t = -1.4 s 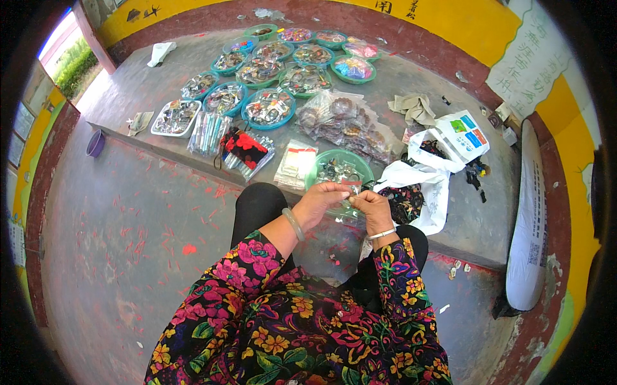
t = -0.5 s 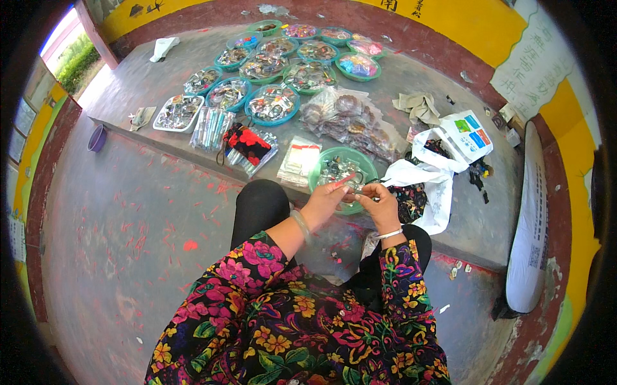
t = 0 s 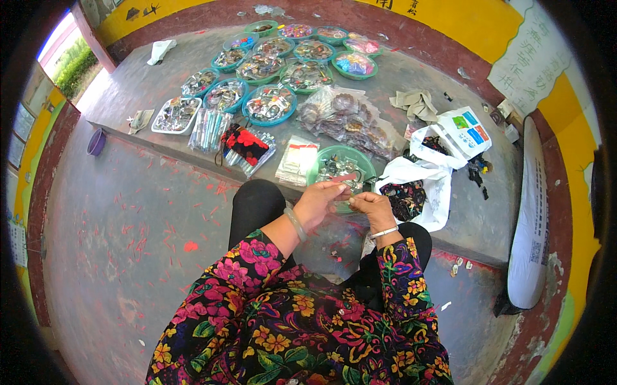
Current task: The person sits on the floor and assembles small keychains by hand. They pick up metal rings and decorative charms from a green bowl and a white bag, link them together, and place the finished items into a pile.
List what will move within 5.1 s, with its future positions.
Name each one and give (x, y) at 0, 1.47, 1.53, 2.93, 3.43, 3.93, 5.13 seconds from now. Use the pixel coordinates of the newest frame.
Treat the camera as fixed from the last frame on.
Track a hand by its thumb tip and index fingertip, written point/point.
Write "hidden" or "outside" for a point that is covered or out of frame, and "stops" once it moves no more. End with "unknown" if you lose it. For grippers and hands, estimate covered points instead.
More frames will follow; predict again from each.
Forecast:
small clear plastic bag with red strip: (343, 187) (355, 185) (354, 185) (354, 189) (351, 189) (345, 194) (349, 199)
left hand: (343, 187)/(349, 185) (344, 198)/(343, 199) (344, 199)/(343, 200) (345, 198)/(348, 198) (342, 194)/(345, 196) (339, 189)/(341, 190) (344, 204)/(345, 203)

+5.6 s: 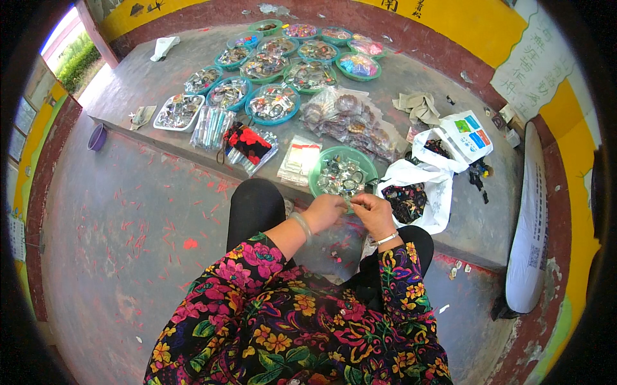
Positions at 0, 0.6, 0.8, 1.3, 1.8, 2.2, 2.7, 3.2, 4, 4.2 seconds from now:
small clear plastic bag with red strip: (348, 205) (349, 208) (350, 208) (349, 208) (349, 204) (351, 192) (340, 197) stops
left hand: (345, 211)/(345, 212) (346, 215)/(348, 210) (346, 215)/(349, 208) (346, 216)/(349, 206) (348, 210)/(349, 204) (349, 197)/(352, 199) (343, 193)/(344, 197) (349, 200)/(350, 200) (337, 193)/(343, 194) (339, 196)/(346, 195)
right hand: (354, 206)/(355, 201) (352, 213)/(353, 210) (352, 215)/(352, 212) (351, 214)/(349, 211) (356, 206)/(353, 200) (354, 207)/(355, 186) (347, 212)/(340, 188) (352, 212)/(344, 185) (358, 207)/(354, 187) (413, 188)/(411, 179)

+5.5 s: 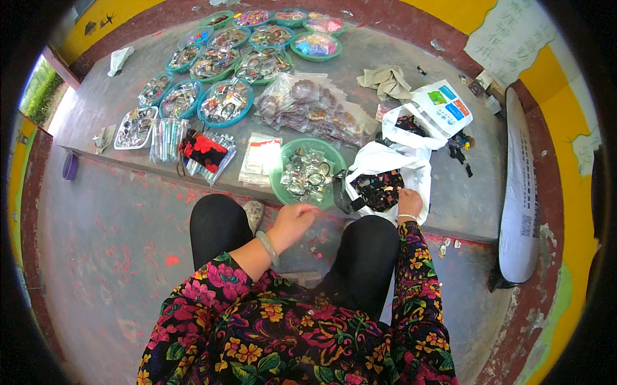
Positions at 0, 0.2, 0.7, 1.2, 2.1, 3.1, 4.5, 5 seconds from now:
small clear plastic bag with red strip: (318, 212) (321, 212) (320, 210) (319, 211) (321, 214) (320, 214) (321, 211) (297, 197)
black hair tie with pale charm: hidden (405, 190) (420, 186) (399, 199) (397, 196) hidden hidden hidden
hair tie with beige bow: hidden hidden hidden hidden hidden (383, 200) (397, 186) (321, 188)
left hand: (312, 214)/(318, 214) (314, 213)/(319, 213) (313, 211)/(318, 210) (315, 212)/(320, 210) (313, 214)/(319, 214) (311, 217)/(316, 215) (316, 213)/(322, 214) (289, 194)/(302, 189)
right hand: (402, 189)/(402, 192) (410, 187)/(411, 186) (434, 181)/(431, 177) (410, 188)/(402, 185) (410, 191)/(407, 190) (382, 203)/(382, 201) (406, 186)/(404, 183) (336, 191)/(331, 184)

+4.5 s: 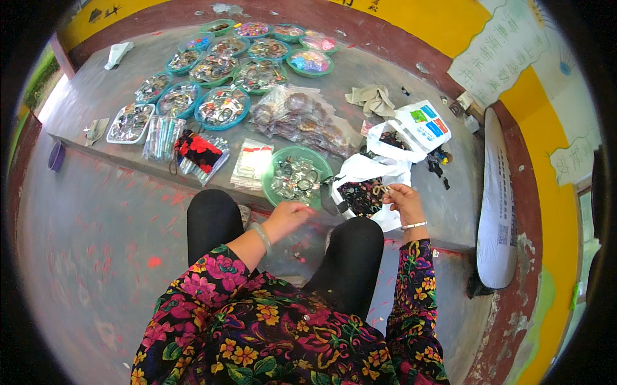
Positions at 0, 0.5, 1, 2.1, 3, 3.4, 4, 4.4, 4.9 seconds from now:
small clear plastic bag with red strip: (313, 211) (295, 194) (307, 198) (300, 199) (299, 204) (303, 204) stops
hair tie with beige bow: (382, 191) (317, 186) (314, 189) (307, 196) (304, 202) (307, 202) (311, 199) (310, 202) (308, 205)
left hand: (308, 213)/(314, 214) (289, 190)/(301, 187) (301, 205)/(311, 194) (297, 201)/(299, 199) (306, 210)/(309, 199) (309, 215)/(312, 204) (308, 207)/(312, 199) (307, 212)/(313, 206) (308, 214)/(312, 208)
right hand: (390, 190)/(388, 188) (331, 189)/(326, 183) (320, 193)/(317, 190) (309, 198)/(310, 194) (311, 202)/(310, 199) (313, 203)/(310, 199) (318, 194)/(318, 190) (319, 199)/(316, 196) (317, 200)/(312, 195)

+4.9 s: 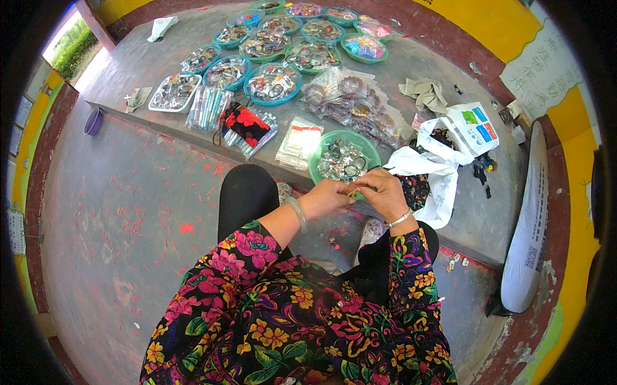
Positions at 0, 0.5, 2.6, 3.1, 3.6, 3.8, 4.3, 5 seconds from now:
small clear plastic bag with red strip: (351, 192) (351, 191) (352, 181) (351, 181) (353, 188) (354, 189) (356, 187) (349, 172)
hair tie with beige bow: (354, 193) (353, 192) (354, 183) (352, 184) (353, 192) (353, 193) (353, 195) (355, 178)
left hand: (352, 201)/(357, 196) (353, 197)/(358, 196) (349, 183)/(354, 179) (347, 180)/(354, 182) (351, 188)/(358, 187) (352, 189)/(358, 189) (352, 183)/(355, 186) (344, 172)/(352, 167)
right hand: (364, 188)/(360, 183) (360, 186)/(358, 181) (363, 178)/(369, 181) (365, 180)/(365, 175) (361, 198)/(355, 193) (361, 201)/(354, 198) (362, 191)/(362, 194) (370, 175)/(361, 176)

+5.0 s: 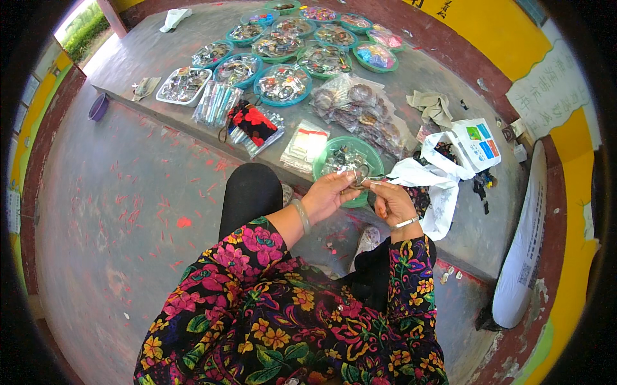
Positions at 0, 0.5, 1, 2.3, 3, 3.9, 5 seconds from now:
left hand: (349, 178)/(357, 174) (354, 187)/(360, 175) (357, 191)/(363, 184) (360, 190)/(366, 180) (354, 182)/(360, 181) stops

